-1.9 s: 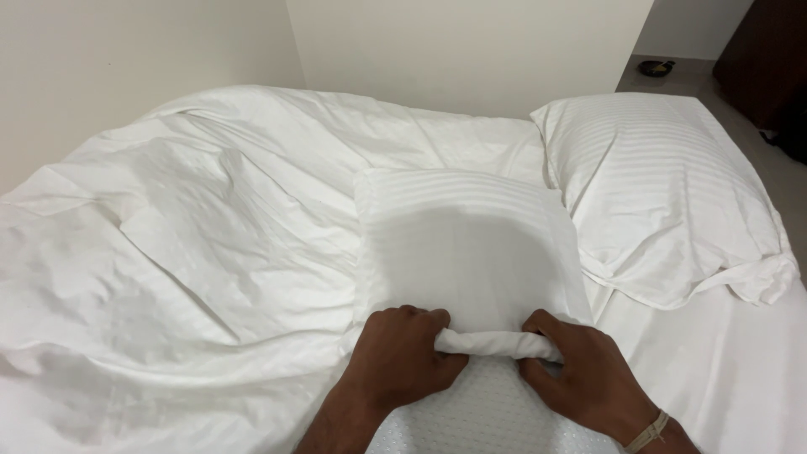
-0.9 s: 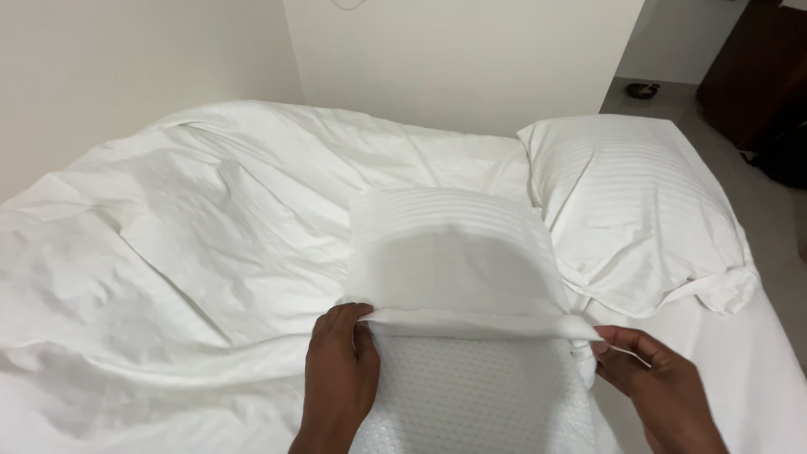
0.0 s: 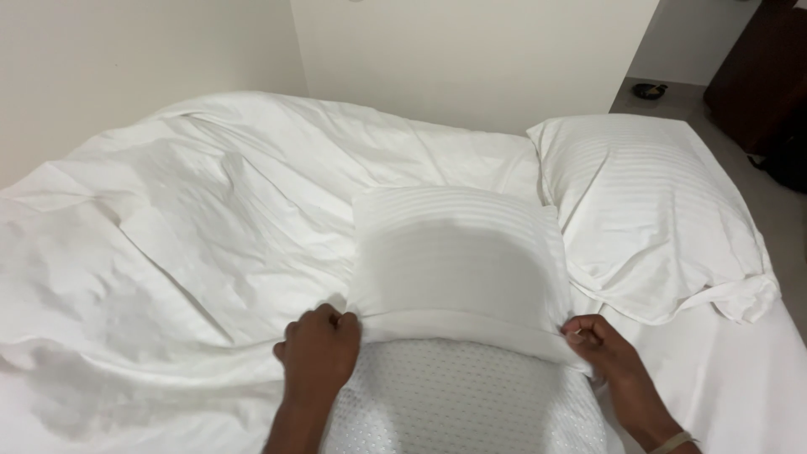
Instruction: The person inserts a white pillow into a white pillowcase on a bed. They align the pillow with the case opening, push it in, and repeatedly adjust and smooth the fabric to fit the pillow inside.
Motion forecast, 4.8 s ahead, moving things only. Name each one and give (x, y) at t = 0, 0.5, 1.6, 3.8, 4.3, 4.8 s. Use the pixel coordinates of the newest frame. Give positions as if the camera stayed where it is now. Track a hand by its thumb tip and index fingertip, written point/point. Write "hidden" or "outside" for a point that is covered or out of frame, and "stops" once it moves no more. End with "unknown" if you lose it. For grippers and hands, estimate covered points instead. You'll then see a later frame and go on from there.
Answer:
left hand: (343, 319)/(341, 337) (343, 340)/(341, 335) (374, 332)/(371, 315) unknown
right hand: (574, 335)/(564, 339) (593, 360)/(580, 349) (552, 348)/(553, 324) (547, 386)/(544, 346) (569, 379)/(570, 352) (567, 352)/(564, 322)

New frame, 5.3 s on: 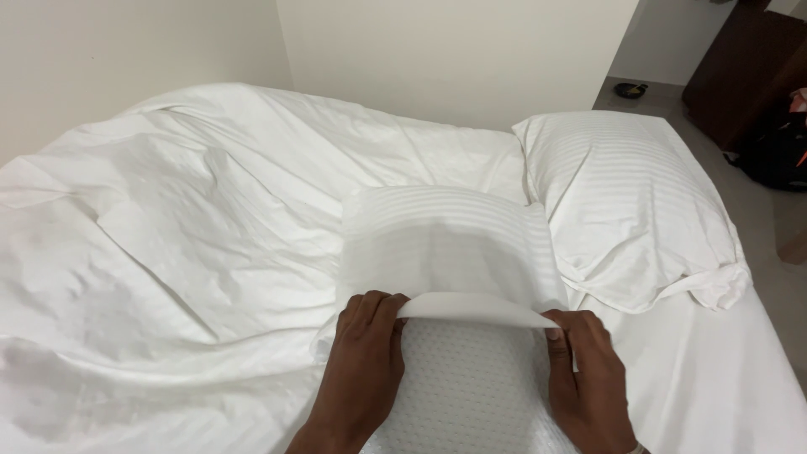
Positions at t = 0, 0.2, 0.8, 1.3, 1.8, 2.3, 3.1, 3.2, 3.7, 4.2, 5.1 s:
left hand: (400, 325)/(407, 304) (392, 324)/(396, 321) (373, 334)/(371, 298) (365, 318)/(370, 292) (351, 309)/(372, 295) (408, 342)/(404, 309) (377, 311)/(389, 304) (401, 315)/(387, 312) (357, 314)/(348, 306) (351, 319)/(340, 302) (375, 337)/(371, 317)
right hand: (554, 328)/(544, 314) (537, 330)/(528, 324) (521, 348)/(536, 307) (561, 334)/(559, 307) (560, 323)/(554, 299) (543, 339)/(541, 304) (544, 343)/(529, 326) (539, 341)/(529, 326) (549, 330)/(545, 312) (565, 331)/(572, 303) (571, 328)/(559, 319)

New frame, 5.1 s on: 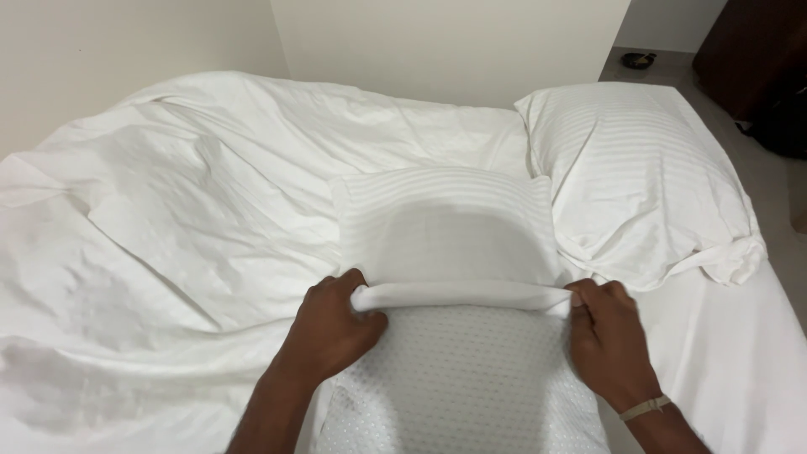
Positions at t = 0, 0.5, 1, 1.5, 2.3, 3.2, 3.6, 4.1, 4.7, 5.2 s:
white striped pillowcase: (448, 240) (449, 237) (448, 238) (461, 249) (450, 242) stops
white dotted-texture pillow: (456, 353) (458, 353) (458, 349) (482, 364) (462, 355) (459, 349) (460, 350) (460, 357) (455, 347) (456, 346)
left hand: (375, 318)/(371, 298) (341, 314)/(326, 305) (339, 320)/(338, 315) (340, 299)/(344, 281) (346, 307)/(347, 311) (358, 288)/(370, 260) (361, 295)/(380, 281) (397, 290)/(386, 278) (342, 293)/(341, 266) (369, 278)/(374, 276)
right hand: (578, 303)/(565, 294) (565, 306)/(583, 309) (577, 317)/(571, 321) (606, 300)/(577, 300) (577, 323)/(566, 319) (543, 305)/(539, 273) (558, 294)/(548, 284) (563, 301)/(550, 298) (551, 297)/(556, 285) (572, 284)/(563, 272)

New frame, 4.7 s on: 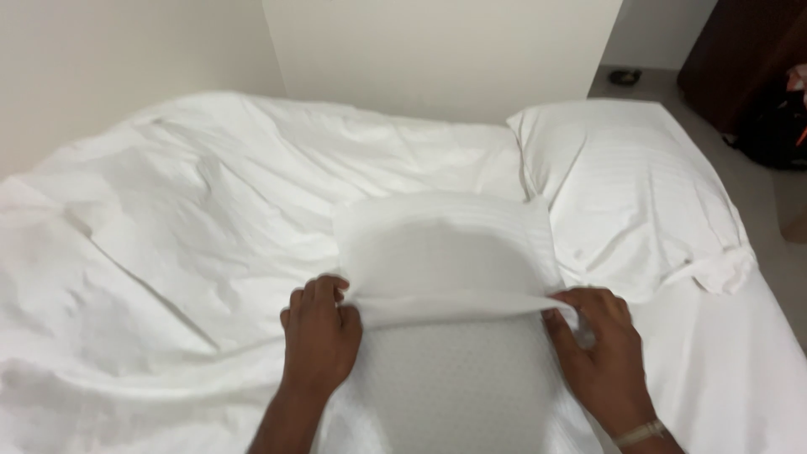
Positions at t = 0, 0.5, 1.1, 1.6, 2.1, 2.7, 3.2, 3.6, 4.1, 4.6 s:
white striped pillowcase: (448, 257) (449, 257) (447, 264) (446, 261) (444, 261) (451, 265) (445, 265) (449, 265) (452, 276) (449, 259)
left hand: (344, 313)/(342, 287) (370, 298)/(375, 296) (367, 342)/(377, 309) (331, 331)/(321, 325) (323, 314)/(333, 301) (313, 300)/(324, 305) (312, 340)/(307, 346) (340, 336)/(347, 325) (336, 344)/(339, 352) (371, 313)/(361, 274)
right hand: (550, 315)/(554, 302) (569, 301)/(560, 289) (567, 318)/(563, 318) (587, 336)/(585, 330) (585, 330)/(574, 322) (609, 299)/(593, 296) (608, 337)/(600, 332) (583, 334)/(571, 325) (585, 336)/(553, 325) (558, 328)/(559, 294)

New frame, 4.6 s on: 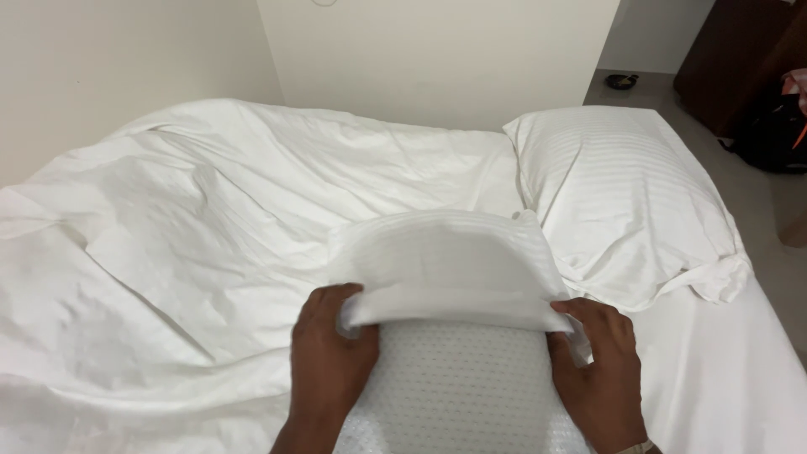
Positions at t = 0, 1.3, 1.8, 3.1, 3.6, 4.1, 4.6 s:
white striped pillowcase: (446, 270) (441, 271) (443, 267) (445, 262) (445, 265) (445, 267) (448, 247)
white dotted-texture pillow: (460, 371) (460, 377) (460, 372) (458, 367) (463, 373) (463, 374) (463, 351)
left hand: (367, 325)/(357, 285) (395, 303)/(386, 331) (345, 311)/(353, 297) (327, 317)/(336, 306) (330, 317)/(351, 312) (338, 338)/(336, 346) (351, 326)/(359, 308)
right hand: (556, 339)/(557, 305) (557, 310)/(543, 314) (564, 316)/(565, 314) (584, 337)/(578, 326) (592, 337)/(568, 320) (584, 340)/(576, 343) (577, 338)/(548, 326)

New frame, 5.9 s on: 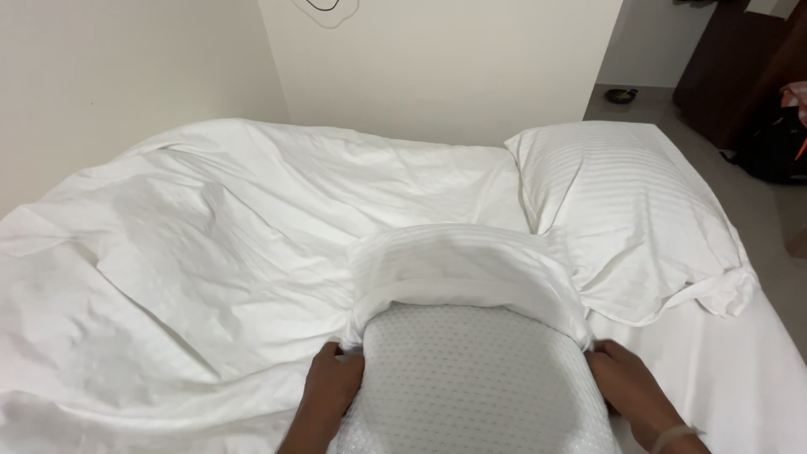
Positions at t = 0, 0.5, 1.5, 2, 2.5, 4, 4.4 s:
left hand: (360, 358)/(360, 359) (353, 362)/(377, 346) (353, 318)/(359, 281) (362, 320)/(373, 289) (354, 327)/(365, 295) (376, 332)/(378, 292) (379, 326)/(394, 301)
right hand: (580, 353)/(580, 357) (599, 354)/(577, 345) (617, 328)/(618, 302) (576, 329)/(560, 299) (583, 333)/(572, 302) (569, 333)/(563, 298) (571, 327)/(558, 300)

